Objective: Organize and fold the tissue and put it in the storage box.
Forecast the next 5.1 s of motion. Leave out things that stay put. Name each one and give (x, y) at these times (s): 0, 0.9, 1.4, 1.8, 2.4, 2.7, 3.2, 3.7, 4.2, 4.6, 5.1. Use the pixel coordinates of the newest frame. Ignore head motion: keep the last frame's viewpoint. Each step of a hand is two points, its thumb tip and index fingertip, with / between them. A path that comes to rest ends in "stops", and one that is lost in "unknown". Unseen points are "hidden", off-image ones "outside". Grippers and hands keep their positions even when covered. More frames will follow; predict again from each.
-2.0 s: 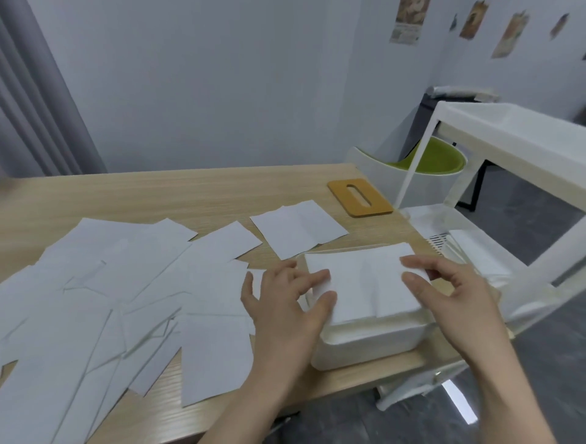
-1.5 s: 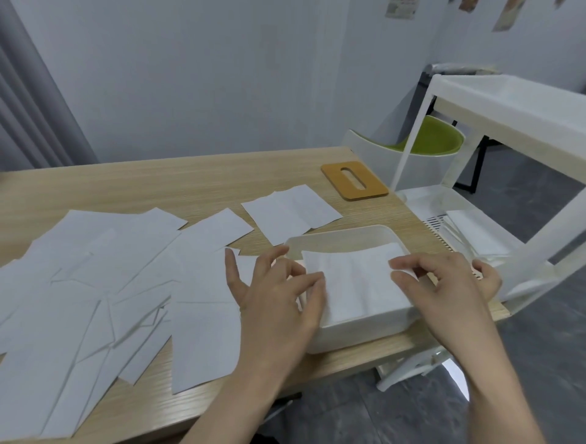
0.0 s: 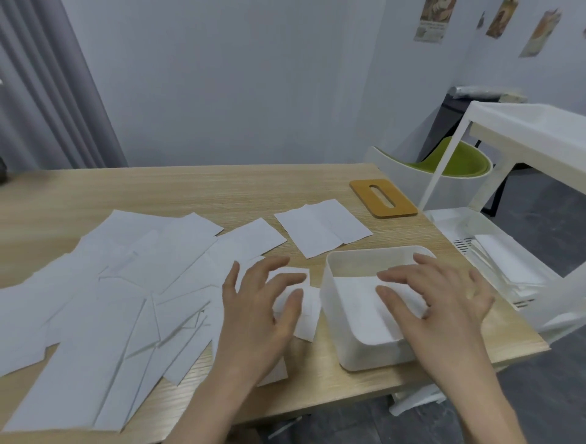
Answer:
white tissue sheet: (291, 282) (291, 282) (173, 272) (71, 256) (89, 293) (77, 293) (53, 291) (38, 290) (70, 295) (36, 291) (30, 290)
white tissue sheet: (271, 366) (271, 366) (271, 366) (271, 366) (271, 366) (271, 366) (271, 366) (271, 366) (271, 366) (252, 339) (258, 307)
left hand: (297, 289)/(307, 280) (191, 304)/(209, 295) (207, 305)/(220, 298) (201, 284)/(216, 283) (176, 294)/(192, 282) (173, 291)/(188, 278) (178, 299)/(184, 287) (174, 302)/(186, 287) (179, 305)/(186, 291) (174, 302)/(184, 285) (162, 297)/(177, 280)
right hand: (379, 290)/(373, 283) (245, 307)/(248, 284) (247, 296)/(245, 299) (193, 301)/(190, 290) (228, 297)/(239, 270) (224, 300)/(226, 298) (255, 310)/(268, 288) (252, 319)/(271, 290) (248, 318)/(266, 308) (256, 301)/(257, 303) (275, 272)/(271, 277)

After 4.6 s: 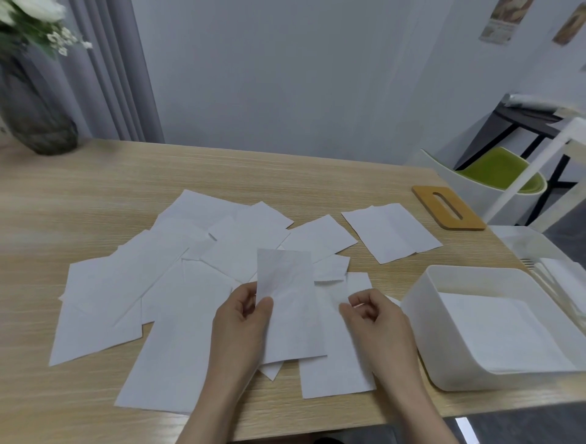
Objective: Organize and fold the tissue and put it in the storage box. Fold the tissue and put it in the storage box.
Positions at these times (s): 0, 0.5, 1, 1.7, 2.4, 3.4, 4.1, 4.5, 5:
white tissue sheet: (290, 305) (285, 300) (267, 304) (262, 299) (283, 305) (276, 298) (215, 281) stops
white tissue sheet: (339, 343) (352, 314) (304, 295) (282, 291) (266, 306) (255, 298) (185, 281) (189, 281) (184, 280)
left hand: (272, 297)/(281, 281) (257, 290)/(272, 275) (255, 297)/(275, 284) (248, 294)/(266, 281) (252, 289)/(263, 279) (244, 288)/(248, 270) (203, 278)/(201, 264) (198, 284)/(195, 267) (198, 283)/(195, 266)
right hand: (343, 305)/(347, 308) (374, 279)/(373, 285) (334, 261)/(332, 263) (327, 259)/(325, 259) (304, 272)/(304, 274) (299, 283)/(303, 275) (278, 257)/(289, 234) (257, 244)/(291, 213) (273, 239)/(263, 227)

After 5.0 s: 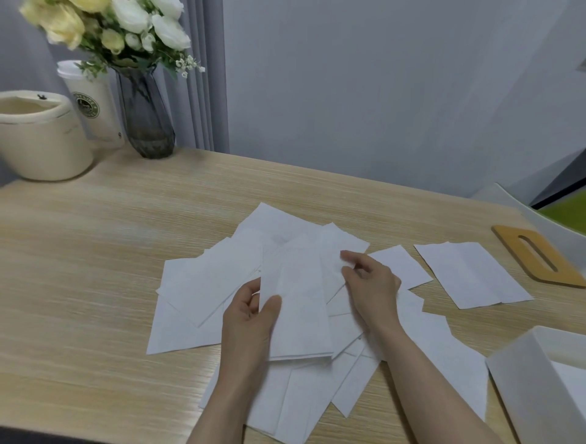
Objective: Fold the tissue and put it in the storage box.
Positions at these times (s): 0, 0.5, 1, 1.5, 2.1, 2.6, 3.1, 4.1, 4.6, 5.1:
white tissue sheet: (297, 304) (306, 305) (319, 311) (318, 311) (322, 314) (325, 316) (336, 314) (503, 323) outside outside
white tissue sheet: (297, 304) (306, 305) (319, 311) (318, 311) (322, 314) (325, 316) (336, 314) (503, 323) outside outside
white tissue sheet: (335, 270) (384, 330) (388, 330) (397, 303) (323, 318) (326, 319) (345, 318) (555, 344) outside outside
left hand: (279, 299)/(278, 282) (288, 299)/(288, 283) (300, 304)/(301, 288) (289, 300)/(304, 290) (290, 296)/(302, 289) (298, 300)/(303, 288) (320, 299)/(320, 283) (478, 327)/(462, 277) outside outside
right hand: (348, 265)/(339, 251) (398, 314)/(383, 290) (395, 332)/(396, 331) (410, 307)/(410, 312) (343, 309)/(345, 318) (346, 313)/(348, 322) (362, 328)/(367, 292) outside outside outside

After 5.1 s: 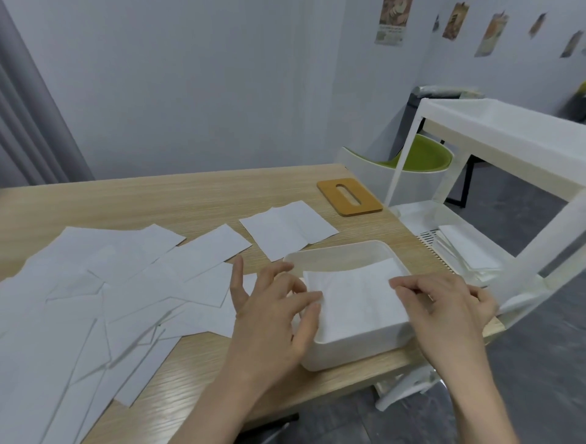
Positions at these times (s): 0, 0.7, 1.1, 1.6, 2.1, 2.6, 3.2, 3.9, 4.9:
white tissue sheet: (357, 298) (351, 303) (342, 293) stops
white tissue sheet: (357, 298) (351, 303) (342, 293) stops
white tissue sheet: (357, 298) (351, 303) (342, 293) stops
white tissue sheet: (38, 380) (38, 380) (38, 380) (38, 380) (38, 380) (38, 380) (46, 377) (77, 339) (78, 331)
left hand: (313, 298)/(326, 305) (310, 298)/(313, 316) (284, 297)/(294, 289) (56, 332)/(87, 318) outside/(18, 337) (0, 371)/(28, 339) (4, 363)/(28, 335) (52, 330)/(65, 323) (43, 328)/(48, 320)
right hand: (398, 286)/(387, 287) (376, 286)/(373, 294) (338, 287)/(334, 281) (144, 325)/(140, 317) (60, 349)/(101, 304) (31, 360)/(75, 320) (65, 328)/(46, 337) (98, 290)/(94, 293) (193, 248)/(185, 233)

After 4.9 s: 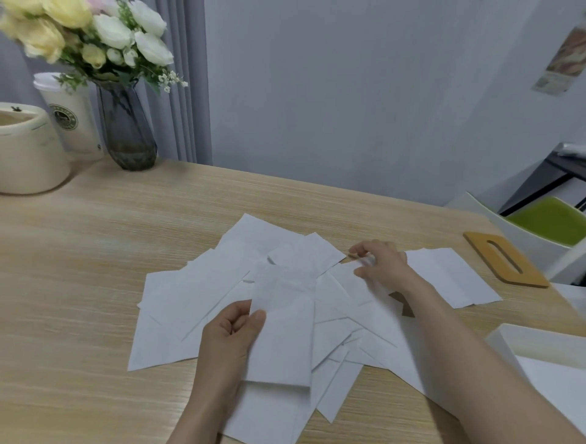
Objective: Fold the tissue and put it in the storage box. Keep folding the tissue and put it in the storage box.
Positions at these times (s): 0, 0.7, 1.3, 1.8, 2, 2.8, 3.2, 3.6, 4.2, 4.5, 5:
white tissue sheet: (282, 325) (283, 325) (280, 324) (280, 323) (274, 326) (278, 326) (278, 325) (275, 323) (278, 321) (268, 305) (263, 304)
white tissue sheet: (364, 279) (376, 277) (356, 293) (355, 308) (332, 312) (280, 325) (279, 325) (276, 323) (280, 321) (269, 305) (264, 304)
left hand: (264, 315)/(268, 309) (263, 315)/(270, 309) (261, 317)/(266, 306) (256, 313)/(260, 299) (250, 312)/(262, 299) (248, 301)/(264, 297) (255, 312)/(257, 296) (251, 310)/(253, 294) (256, 313)/(255, 297) (244, 305)/(249, 298) (241, 304)/(245, 294)
right hand: (354, 270)/(350, 253) (378, 254)/(379, 261) (374, 286)/(374, 285) (370, 305)/(368, 311) (343, 309)/(342, 314) (300, 320)/(301, 329) (300, 320)/(305, 315) (297, 321)/(298, 313) (293, 327)/(294, 328) (295, 309)/(296, 310) (333, 256)/(349, 249)

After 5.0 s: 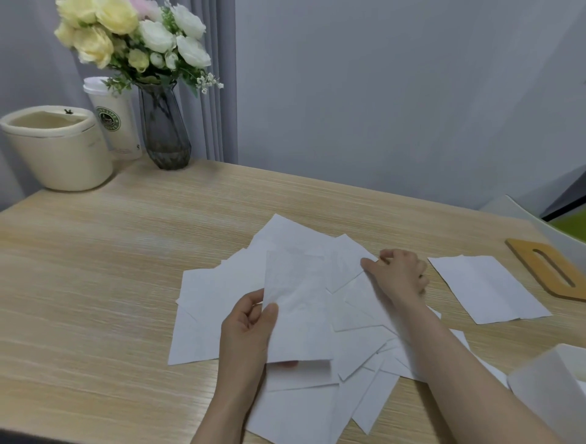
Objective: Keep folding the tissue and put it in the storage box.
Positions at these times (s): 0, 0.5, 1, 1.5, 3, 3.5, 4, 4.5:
white tissue sheet: (344, 259) (344, 259) (344, 259) (348, 259) (397, 267) (419, 340) (409, 315) (288, 318)
right hand: (365, 260)/(381, 253) (359, 258)/(374, 256) (355, 259)/(375, 254) (358, 260)/(364, 260) (415, 250)/(418, 244) (401, 293)/(411, 278) (419, 310)/(425, 324) (318, 306)/(322, 318)

